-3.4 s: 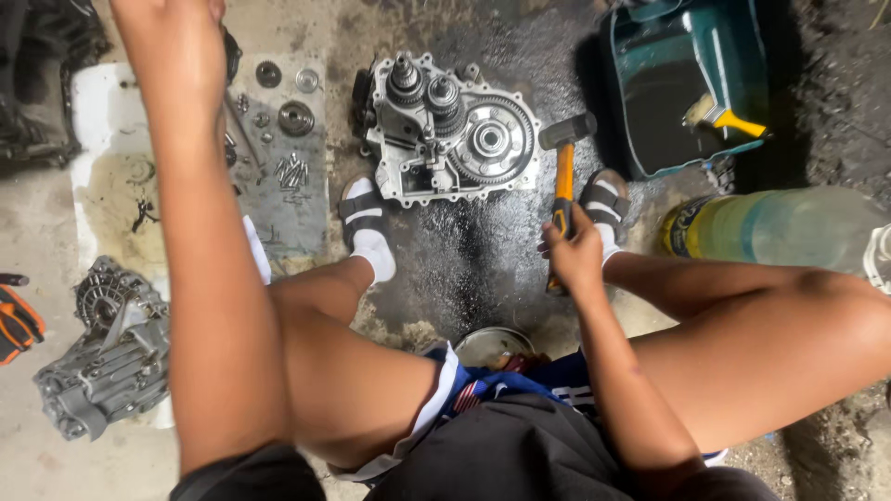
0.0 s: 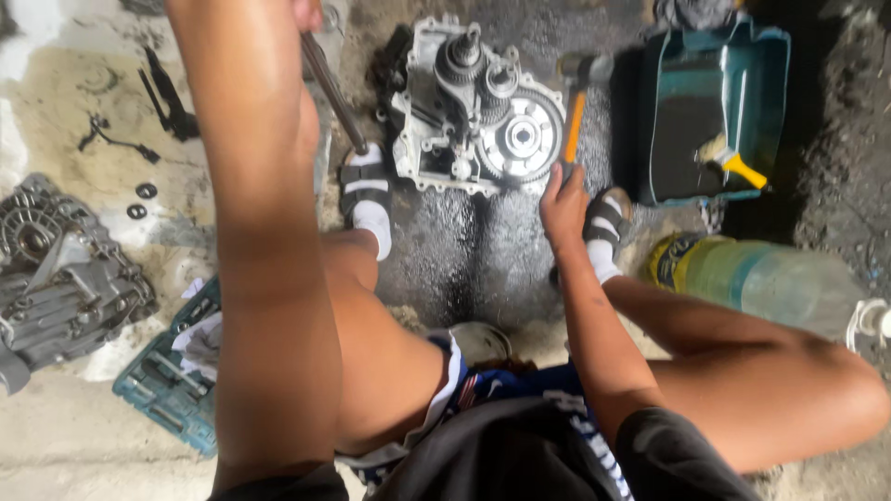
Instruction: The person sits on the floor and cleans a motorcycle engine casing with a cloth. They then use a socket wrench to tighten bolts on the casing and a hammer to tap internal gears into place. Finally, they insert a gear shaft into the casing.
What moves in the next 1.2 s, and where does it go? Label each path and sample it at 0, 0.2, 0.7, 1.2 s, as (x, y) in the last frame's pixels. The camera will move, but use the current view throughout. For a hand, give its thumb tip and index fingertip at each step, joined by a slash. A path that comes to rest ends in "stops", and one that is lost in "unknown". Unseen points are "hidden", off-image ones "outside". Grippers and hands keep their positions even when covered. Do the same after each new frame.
hammer with orange and black handle: (574, 139) (546, 139) (541, 134) (554, 190)
metal socket wrench: (329, 86) (326, 91) (335, 92) (352, 82)
right hand: (551, 163)/(561, 166) (538, 155)/(549, 164) (538, 152)/(554, 163) (544, 197)/(547, 216)

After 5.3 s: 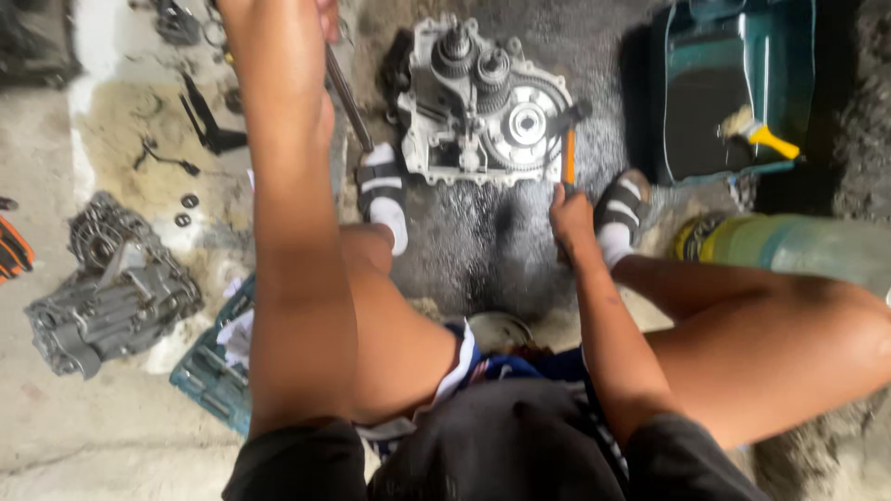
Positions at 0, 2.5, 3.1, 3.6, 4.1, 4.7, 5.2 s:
hammer with orange and black handle: (568, 167) (596, 168) (597, 217) (561, 227) stops
metal socket wrench: (345, 95) hidden (295, 363) (299, 350) stops
left hand: outside outside/(32, 59) (289, 297)/(280, 312) (306, 242)/(298, 254) (441, 83)/(454, 37) (445, 85)/(452, 39) unknown
right hand: (557, 167)/(569, 190) (587, 166)/(581, 184) (569, 233)/(571, 240) (564, 208)/(584, 203) (446, 22)/(463, 54) (454, 1)/(489, 46) (488, 2)/(515, 42)

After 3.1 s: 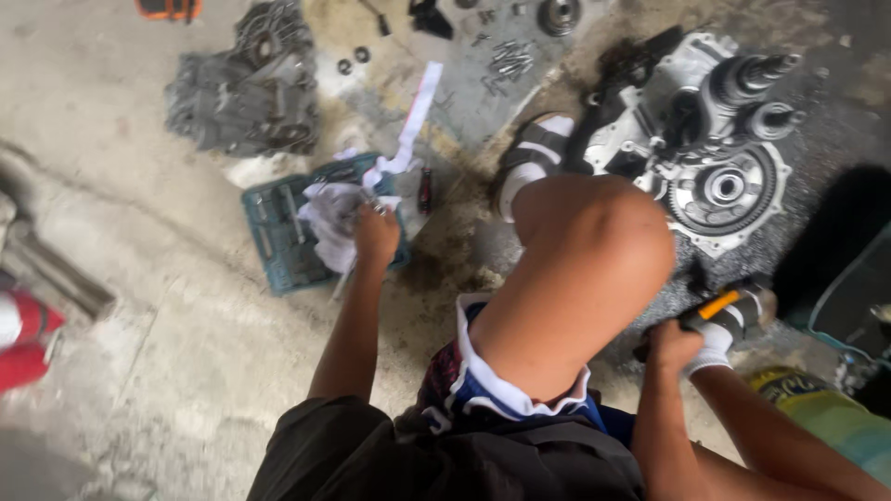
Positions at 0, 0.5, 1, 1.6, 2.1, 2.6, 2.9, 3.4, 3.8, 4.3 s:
hammer with orange and black handle: (713, 310) (670, 297) stops
long splined gear shaft: (738, 81) (738, 81) (730, 78) (740, 71) (742, 90) (754, 120) (753, 112) (754, 109) (756, 109) (724, 115)
left hand: (392, 195)/(373, 203) (439, 159)/(422, 164) (662, 98)/(713, 63) (661, 102)/(707, 64) unknown
right hand: (674, 306)/(671, 314) (687, 282)/(708, 290) (759, 45)/(746, 85) (791, 30)/(784, 94) (811, 52)/(803, 106) (851, 89)/(834, 135) (854, 81)/(834, 125) outside/(856, 118) (888, 77)/(859, 118) (845, 154)/(860, 147)

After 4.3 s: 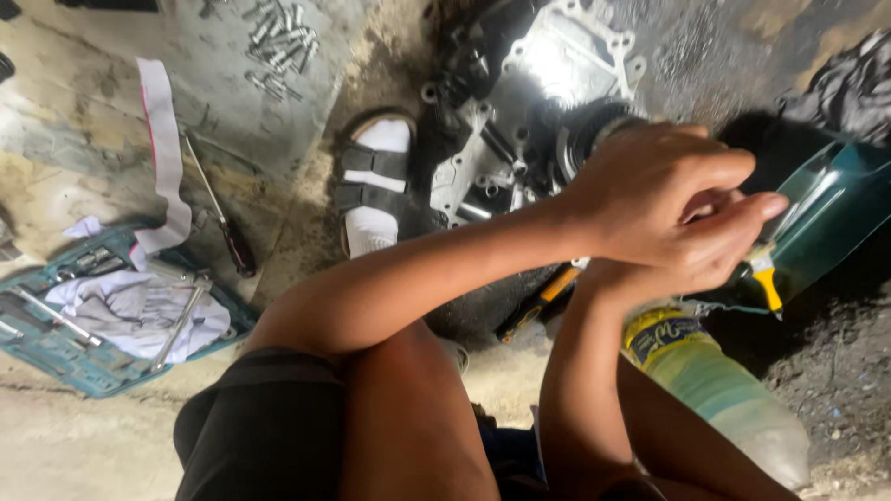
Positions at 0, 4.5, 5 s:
left hand: (767, 210)/(698, 216) (493, 89)/(483, 99) unknown

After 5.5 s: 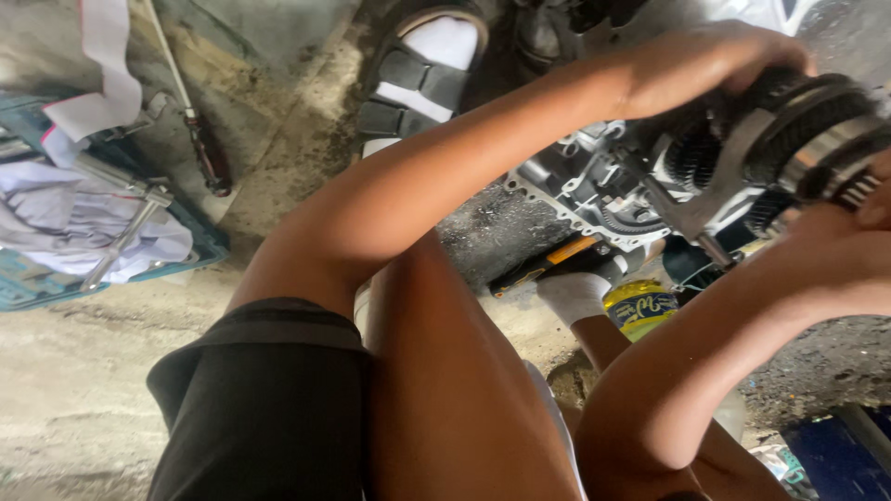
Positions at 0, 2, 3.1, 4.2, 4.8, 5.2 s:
long splined gear shaft: (814, 136) (809, 148) (720, 116) (668, 106) (671, 94) (668, 84)
short gear shaft with bearing: (770, 216) (770, 216) (676, 173) (652, 172) (659, 172) (661, 166)
open silver engine casing with ring gear: (633, 146) (633, 146) (633, 146) (662, 112) (677, 117) (676, 119)
left hand: (796, 71)/(803, 96) outside/(839, 85) (731, 0)/(695, 64) (753, 19)/(691, 76) outside/(698, 72) outside/(680, 68)

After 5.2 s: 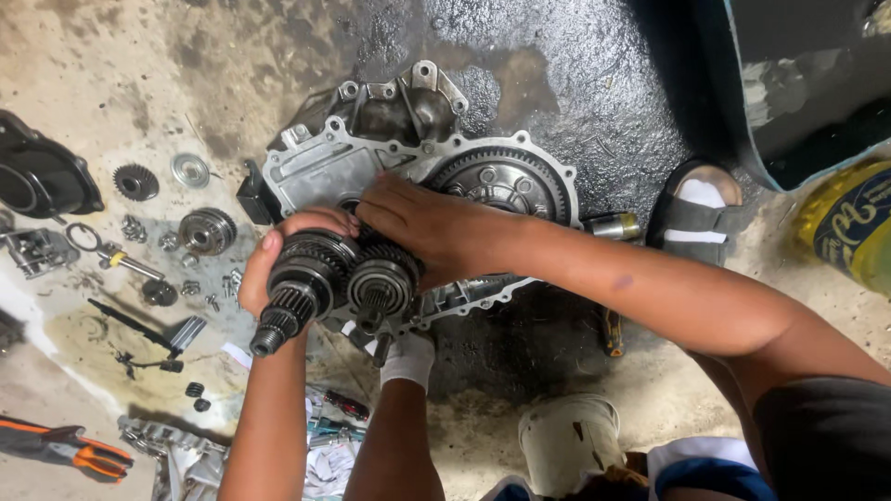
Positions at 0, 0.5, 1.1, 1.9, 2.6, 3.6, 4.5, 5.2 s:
short gear shaft with bearing: (381, 284) (395, 278) (378, 279) (375, 246) stops
open silver engine casing with ring gear: (418, 209) (422, 210) (412, 223) (440, 212) (438, 212) (404, 211) (420, 217) (425, 214)
left hand: (270, 232)/(340, 232) (276, 227)/(347, 228) (222, 305)/(218, 222) (344, 275)/(334, 262) (356, 296)/(347, 265) (359, 279)/(348, 261) (344, 283)/(351, 235) (361, 292)/(352, 244)
right hand: (420, 299)/(363, 218) (411, 276)/(369, 201) (490, 229)/(457, 154) (578, 189)/(587, 181) (553, 206)/(559, 192) (469, 260)/(473, 200) (489, 203)/(493, 164) (509, 193)/(512, 155)

